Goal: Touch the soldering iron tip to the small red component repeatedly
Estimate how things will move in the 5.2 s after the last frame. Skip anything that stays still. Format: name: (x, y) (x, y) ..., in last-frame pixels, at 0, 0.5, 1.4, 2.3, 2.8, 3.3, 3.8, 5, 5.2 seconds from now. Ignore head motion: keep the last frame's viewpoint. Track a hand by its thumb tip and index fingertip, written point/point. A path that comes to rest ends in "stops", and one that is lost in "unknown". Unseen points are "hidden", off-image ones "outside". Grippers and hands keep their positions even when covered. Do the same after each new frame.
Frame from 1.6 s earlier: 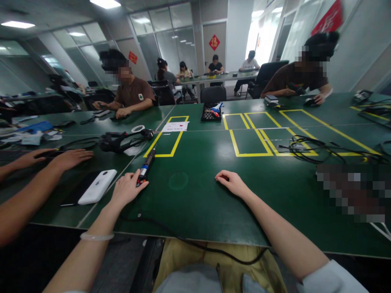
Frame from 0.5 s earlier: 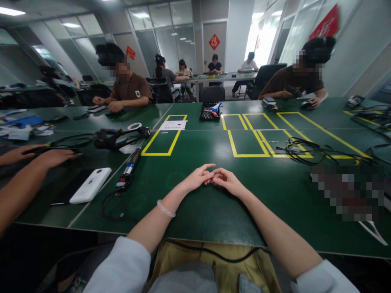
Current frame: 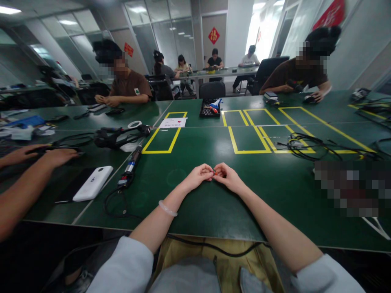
black corded soldering tool with blue label: (131, 165) (131, 165) hidden (205, 160) (211, 161) (210, 160) (167, 162) (134, 164) (134, 164)

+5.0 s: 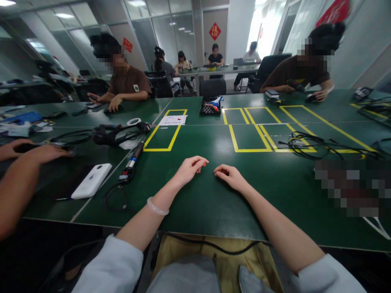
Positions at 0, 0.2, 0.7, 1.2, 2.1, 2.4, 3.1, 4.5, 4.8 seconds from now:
black corded soldering tool with blue label: (133, 161) (133, 161) (133, 161) (133, 161) (143, 160) (146, 160) (213, 157) (177, 155) (148, 155)
left hand: (205, 161)/(207, 163) (218, 168)/(217, 167) (216, 174)/(214, 171) (214, 176)/(213, 171) unknown

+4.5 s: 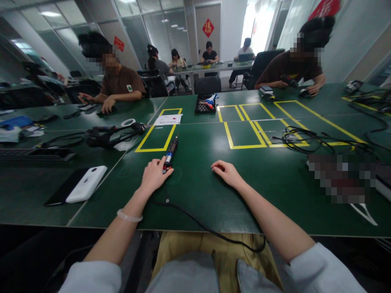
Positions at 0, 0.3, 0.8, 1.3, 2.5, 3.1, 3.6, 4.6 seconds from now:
black corded soldering tool with blue label: (170, 155) (142, 155) (133, 155) (130, 154) (129, 156) (129, 156) (131, 154) (202, 157)
left hand: (172, 169)/(165, 158) (145, 168)/(136, 160) (135, 166)/(126, 160) (131, 163)/(125, 165) (208, 171)/(207, 170) (175, 165)/(175, 155) (135, 171)/(128, 162) (207, 179)/(203, 162)

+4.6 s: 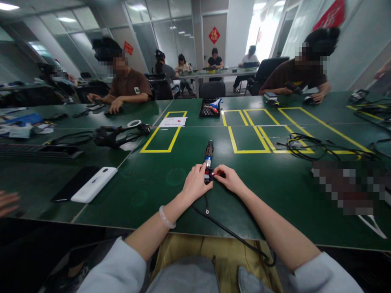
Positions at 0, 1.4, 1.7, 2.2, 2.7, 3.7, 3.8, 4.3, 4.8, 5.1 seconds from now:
black corded soldering tool with blue label: (208, 160) (148, 159) (139, 158) (136, 160) (136, 160) (136, 160) (136, 160) (138, 159) (167, 158) (187, 157)
left hand: (211, 182)/(208, 165) (148, 171)/(142, 161) (138, 172)/(131, 164) (179, 161)/(181, 161) (213, 174)/(215, 165) (213, 177)/(211, 172) (207, 175)/(207, 168) (142, 172)/(133, 161) unknown

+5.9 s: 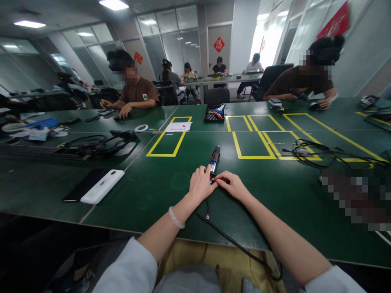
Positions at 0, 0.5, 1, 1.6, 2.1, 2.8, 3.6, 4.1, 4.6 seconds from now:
black corded soldering tool with blue label: (214, 164) (190, 164) (147, 163) (143, 163) (143, 163) (143, 163) (143, 163) (159, 163) (208, 164)
left hand: (217, 182)/(212, 166) (190, 181)/(185, 166) (148, 174)/(141, 164) (169, 167)/(168, 167) (221, 177)/(220, 173) (218, 182)/(216, 176) (144, 176)/(137, 168) (164, 177)/(158, 167) (211, 183)/(207, 167)

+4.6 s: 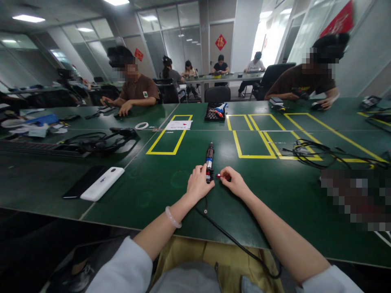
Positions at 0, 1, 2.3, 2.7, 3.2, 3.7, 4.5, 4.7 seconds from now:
black corded soldering tool with blue label: (209, 162) (214, 162) (141, 158) stops
left hand: (212, 181)/(208, 165) (215, 179)/(210, 164) (144, 167)/(140, 168) (205, 169)/(209, 166) (218, 178)/(218, 174) (218, 181)/(216, 178) (161, 164)/(156, 157) (143, 169)/(134, 164)

